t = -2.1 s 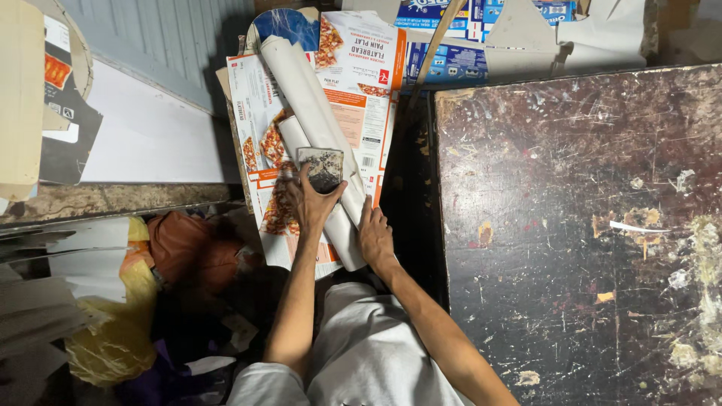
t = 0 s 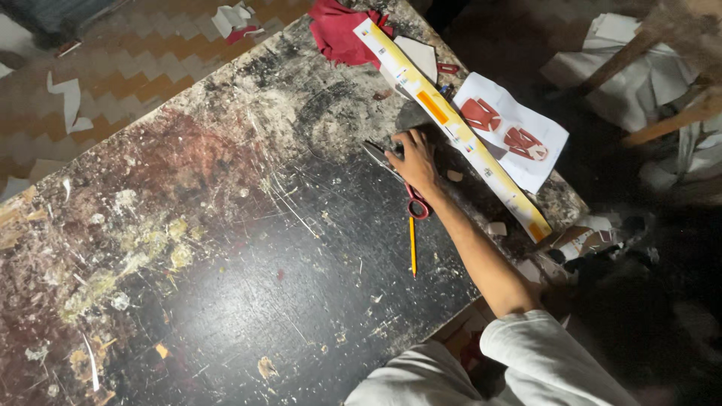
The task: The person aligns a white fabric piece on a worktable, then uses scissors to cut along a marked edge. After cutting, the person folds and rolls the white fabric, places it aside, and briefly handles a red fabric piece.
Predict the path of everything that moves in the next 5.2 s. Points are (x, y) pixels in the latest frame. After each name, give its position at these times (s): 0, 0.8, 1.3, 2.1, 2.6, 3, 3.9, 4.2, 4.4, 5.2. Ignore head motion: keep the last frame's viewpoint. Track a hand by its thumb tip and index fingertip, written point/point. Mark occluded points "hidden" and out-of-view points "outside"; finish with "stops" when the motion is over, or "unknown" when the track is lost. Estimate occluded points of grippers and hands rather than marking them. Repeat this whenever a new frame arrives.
large red fabric piece: (342, 34) (320, 59) (240, 271) (263, 324) (182, 321) (230, 334) (206, 372) (201, 376) (204, 366) (219, 318)
right hand: (384, 151)/(392, 133) (294, 112)/(288, 103) (307, 324)/(303, 321) (342, 261)/(335, 255) (315, 247)/(299, 242) (321, 298)/(320, 262) (238, 304)/(202, 284) (233, 314)/(197, 305) (279, 331)/(264, 326) (338, 347)/(331, 338)

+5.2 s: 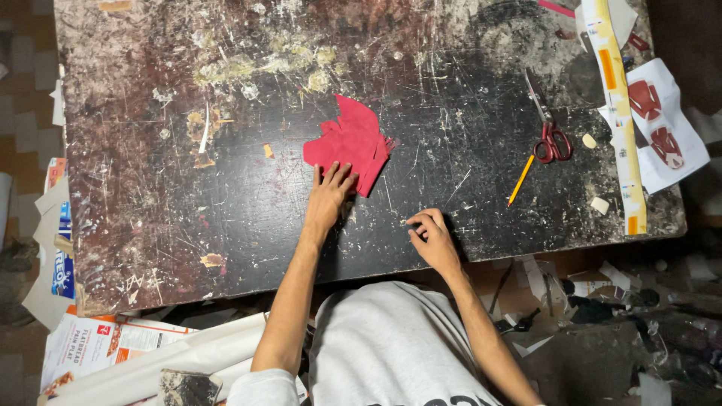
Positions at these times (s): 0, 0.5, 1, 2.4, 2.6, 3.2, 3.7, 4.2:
large red fabric piece: (352, 144) (357, 177) (360, 202) (343, 186) (349, 187) (359, 190) (345, 204) (348, 198)
small red fabric scrap: outside outside outside outside outside outside outside (440, 23)
left hand: (353, 192)/(358, 167) (362, 220)/(365, 206) (351, 227)/(338, 209) (342, 210)/(331, 180) (348, 194)/(333, 170) (338, 199)/(326, 176) (327, 210)/(314, 188) (329, 206)/(317, 183)
right hand: (411, 233)/(410, 222) (385, 213)/(374, 197) (357, 230)/(352, 208) (339, 180)/(337, 174) (343, 175)/(343, 170) (532, 92)/(544, 76) outside (440, 61)/(435, 61)

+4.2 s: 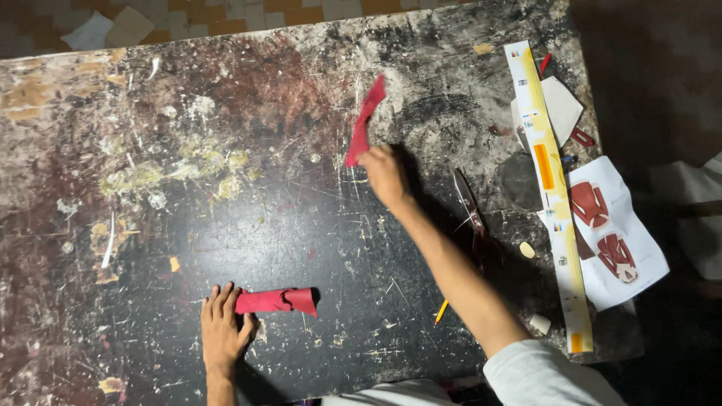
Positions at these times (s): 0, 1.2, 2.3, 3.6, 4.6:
large red fabric piece: (273, 301) (337, 314) (327, 320) outside outside
small red fabric scrap: (365, 118) (297, 278) (293, 297) hidden hidden
left hand: (250, 312)/(237, 288) (303, 329)/(306, 306) (304, 338)/(298, 322) outside outside
right hand: (365, 159)/(360, 159) (334, 350)/(333, 345) (302, 308)/(309, 293) outside outside

